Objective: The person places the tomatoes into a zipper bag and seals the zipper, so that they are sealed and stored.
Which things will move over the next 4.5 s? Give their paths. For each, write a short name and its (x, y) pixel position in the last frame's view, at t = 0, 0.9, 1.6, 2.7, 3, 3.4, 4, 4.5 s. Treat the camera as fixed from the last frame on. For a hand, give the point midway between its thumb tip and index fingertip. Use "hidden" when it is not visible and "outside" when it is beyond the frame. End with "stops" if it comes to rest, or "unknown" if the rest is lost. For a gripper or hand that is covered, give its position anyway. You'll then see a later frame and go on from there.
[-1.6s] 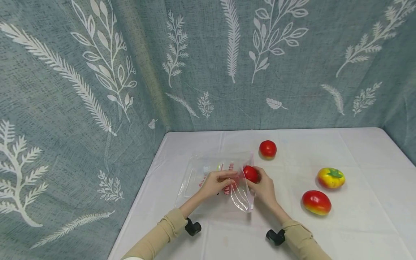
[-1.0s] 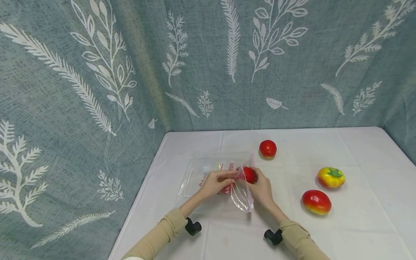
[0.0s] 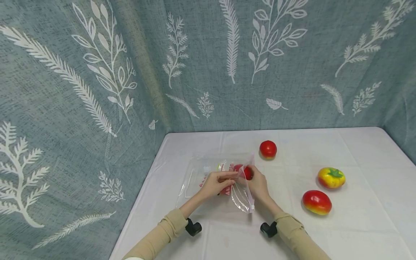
right hand: (233, 170) (232, 169) (237, 169) (249, 163) (253, 161) (263, 158) (278, 153) (291, 150)

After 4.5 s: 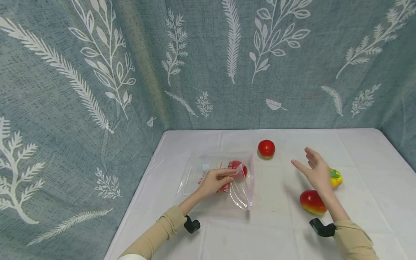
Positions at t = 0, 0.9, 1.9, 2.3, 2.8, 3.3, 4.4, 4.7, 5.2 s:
yellow tomato with green stem: (331, 178) (331, 178) (331, 178) (329, 179) (330, 178) (330, 179) (334, 170) (333, 166) (328, 166)

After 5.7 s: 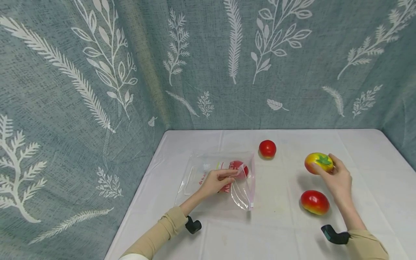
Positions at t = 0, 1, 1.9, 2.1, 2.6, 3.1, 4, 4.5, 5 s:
yellow tomato with green stem: (319, 164) (296, 164) (275, 168) (273, 170) (265, 173) (258, 178) (253, 181) (249, 182) (245, 183)
right hand: (312, 158) (288, 158) (267, 162) (264, 164) (256, 167) (248, 171) (243, 175) (239, 178) (235, 178)

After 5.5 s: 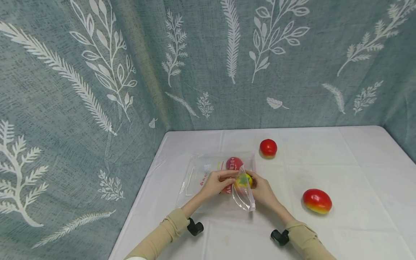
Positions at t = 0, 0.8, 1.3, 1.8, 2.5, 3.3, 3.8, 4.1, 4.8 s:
right hand: (232, 177) (231, 176) (229, 176) (228, 177) (240, 174) (254, 169) (266, 166) (272, 165) (289, 166)

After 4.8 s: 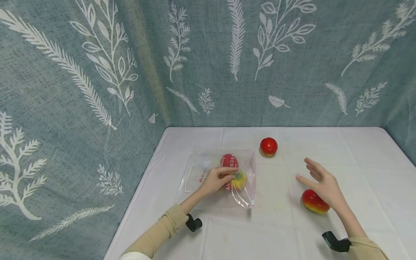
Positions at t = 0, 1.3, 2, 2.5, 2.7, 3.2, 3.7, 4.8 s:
oval red and yellow tomato: (316, 201) (316, 201) (316, 200) (316, 200) (316, 200) (317, 199) (316, 195) (308, 184)
right hand: (290, 166) (304, 178) (301, 191) (302, 193) (301, 193) (301, 192) (301, 187) (296, 177)

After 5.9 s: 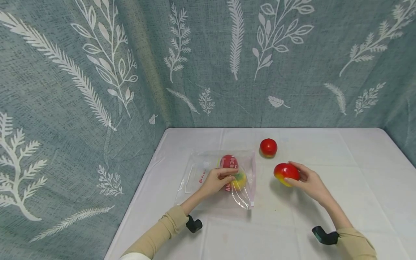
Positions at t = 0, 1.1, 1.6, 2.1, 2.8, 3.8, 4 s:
oval red and yellow tomato: (287, 175) (274, 172) (268, 172) (261, 172) (255, 173) (247, 174) (246, 174)
right hand: (277, 168) (263, 166) (258, 166) (251, 166) (245, 167) (237, 169) (235, 169)

